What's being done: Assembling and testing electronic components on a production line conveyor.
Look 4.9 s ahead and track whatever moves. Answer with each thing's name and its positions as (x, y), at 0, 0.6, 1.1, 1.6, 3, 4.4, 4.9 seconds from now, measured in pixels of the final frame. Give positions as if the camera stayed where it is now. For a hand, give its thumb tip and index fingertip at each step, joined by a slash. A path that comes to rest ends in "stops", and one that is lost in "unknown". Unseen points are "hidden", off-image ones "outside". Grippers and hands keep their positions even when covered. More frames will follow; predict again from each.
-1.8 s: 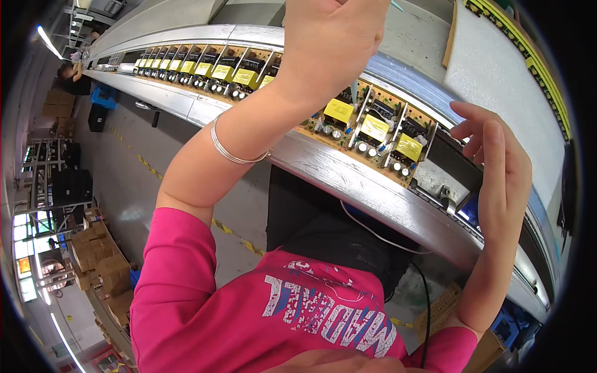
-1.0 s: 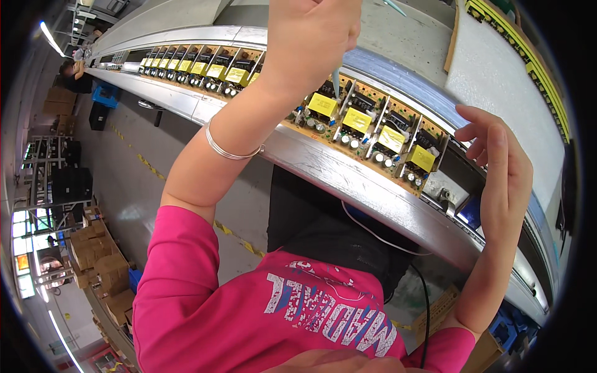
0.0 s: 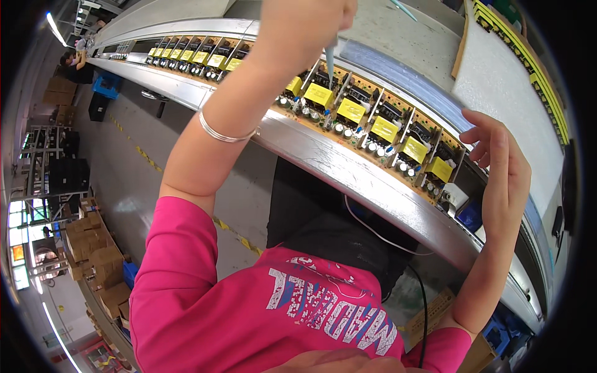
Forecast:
glue dispenser with blue nozzle: (330, 56) (338, 70) outside outside outside outside outside
left hand: outside outside/(415, 1) outside outside outside outside outside
right hand: (492, 124)/(463, 118) (495, 121)/(465, 114) (490, 118)/(457, 109) (499, 112)/(466, 106) (499, 102)/(466, 96) unknown

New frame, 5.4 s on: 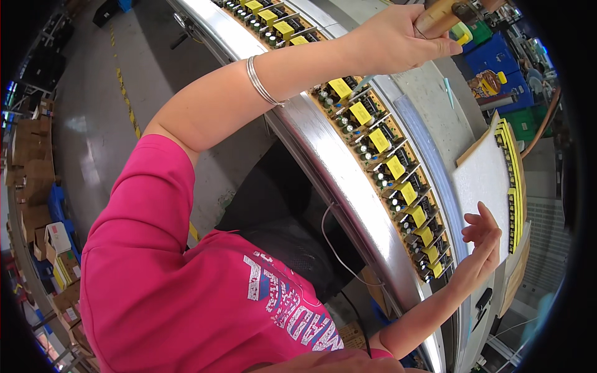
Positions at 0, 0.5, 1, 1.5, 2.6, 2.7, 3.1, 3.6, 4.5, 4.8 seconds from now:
glue dispenser with blue nozzle: (438, 19) (368, 48) (421, 6) (420, 6) outside outside outside outside outside outside
left hand: (456, 48)/(447, 48) (456, 27)/(446, 31) (445, 37)/(431, 38) (441, 33)/(430, 37) (423, 17)/(413, 20) (428, 14)/(417, 17) (404, 8)/(394, 13) (409, 10)/(399, 14) (391, 0)/(383, 4) (389, 2)/(382, 6)

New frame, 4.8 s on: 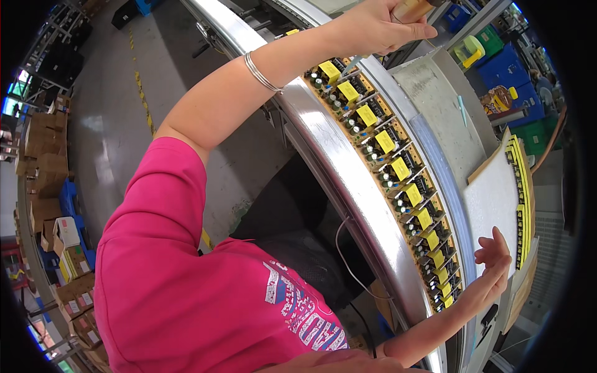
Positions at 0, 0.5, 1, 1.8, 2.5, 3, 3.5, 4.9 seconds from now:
glue dispenser with blue nozzle: (412, 9) (354, 39) (400, 3) (346, 28) outside outside outside outside
long row of circuit boards with yellow transformers: (399, 168) (399, 168) (399, 168) (399, 168) (399, 168) (399, 168) (399, 168) (351, 113)
left hand: (432, 36)/(422, 38) (413, 13)/(407, 17) (410, 23)/(404, 26) (393, 4)/(389, 8) (397, 15)/(394, 20) (408, 16)/(406, 17) (300, 49)/(287, 30) (308, 84)/(332, 73)

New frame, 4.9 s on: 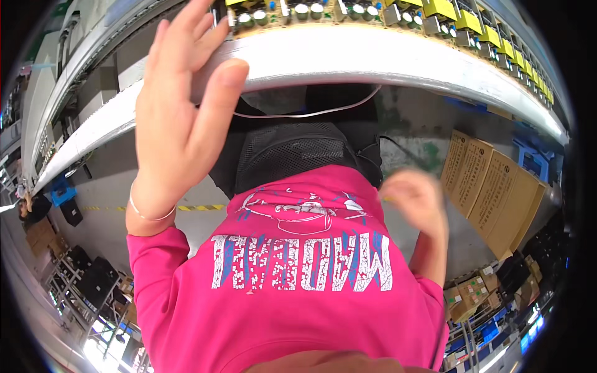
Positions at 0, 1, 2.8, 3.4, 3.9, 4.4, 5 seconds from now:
long row of circuit boards with yellow transformers: (420, 19) (470, 21) (529, 73) (533, 84) (536, 93) stops
panel of five circuit boards: (31, 171) (31, 171) (31, 171) (31, 171) (42, 164) (88, 89) (271, 4)
left hand: (223, 56)/(221, 4) (313, 57)/outside (102, 65)/(87, 57) (49, 146)/(52, 159) (52, 143)/(55, 144) (70, 122)/(76, 105) (168, 54)/(151, 10)
right hand: (421, 189)/(416, 194) (322, 161)/(329, 162) (533, 82)/(526, 63) (481, 10)/outside outside unknown

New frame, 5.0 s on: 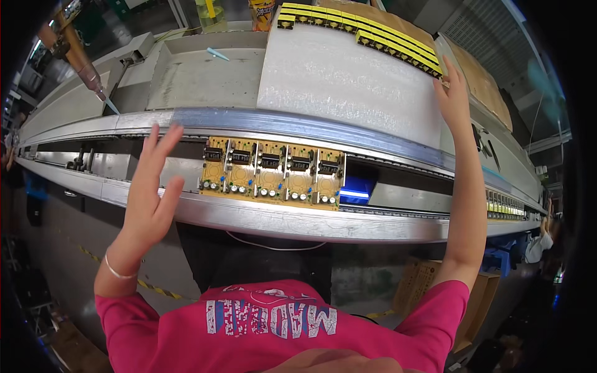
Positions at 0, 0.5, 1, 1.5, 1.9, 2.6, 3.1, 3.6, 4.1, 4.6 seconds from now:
yellow transformer: (440, 76) (437, 67) (312, 163) (297, 168) (297, 165) (307, 166) stops
yellow transformer: (286, 21) (269, 24) (265, 69) (261, 155) (268, 159) (278, 164) stops
yellow transformer: hidden hidden hidden hidden hidden (391, 51) (396, 57) (270, 152) (263, 159) (262, 157)
yellow transformer: hidden hidden hidden hidden hidden hidden (325, 35) (316, 30) (247, 158) (253, 165)
left hand: (183, 174)/(185, 134) (266, 30)/(266, 24) (251, 27)/(247, 15) (259, 175)/(272, 156) (266, 174)/(274, 163) (273, 81)/(276, 68) (324, 48)/(329, 30) (320, 42)/(319, 37) (241, 166)/(248, 152) (249, 172)/(249, 163)
right hand: (438, 78)/(441, 61) (432, 78)/(435, 65) (322, 179)/(319, 158) (310, 184)/(304, 165) (314, 183)/(307, 164) (387, 71)/(389, 49) (395, 66)/(399, 50) (290, 168)/(288, 148) (286, 177)/(283, 161) (291, 177)/(285, 160)

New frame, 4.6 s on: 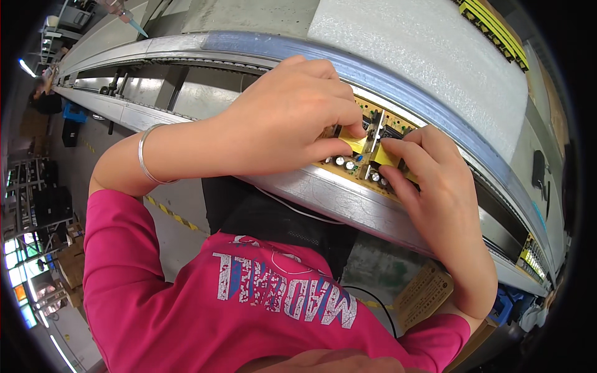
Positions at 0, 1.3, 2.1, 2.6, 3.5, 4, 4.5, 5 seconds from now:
glue dispenser with blue nozzle: (118, 8) (118, 8) (118, 8) (118, 8) (481, 175) (511, 112) (489, 82) (440, 148)
panel of five circuit boards: (371, 157) (371, 157) (371, 157) (428, 164) (418, 178) (417, 169) stops
yellow transformer: (387, 156) (408, 163) (408, 163) (408, 163) (408, 163) (408, 163) (408, 163) hidden
yellow transformer: (353, 142) (378, 147) stops
yellow transformer: hidden (407, 99) (341, 132) stops
left hand: (341, 145)/(345, 135) (363, 25)/(360, 25) (354, 21)/(353, 18) outside (539, 107)/(528, 83) (526, 113)/(515, 111) (498, 92)/(486, 90) (475, 54)/(461, 55)
right hand: (393, 170)/(393, 147) (427, 119)/(430, 86) (387, 150)/(383, 121) (490, 186)/(473, 213) (473, 171)/(445, 189) (461, 236)/(452, 243) (412, 291)/(426, 277) unknown

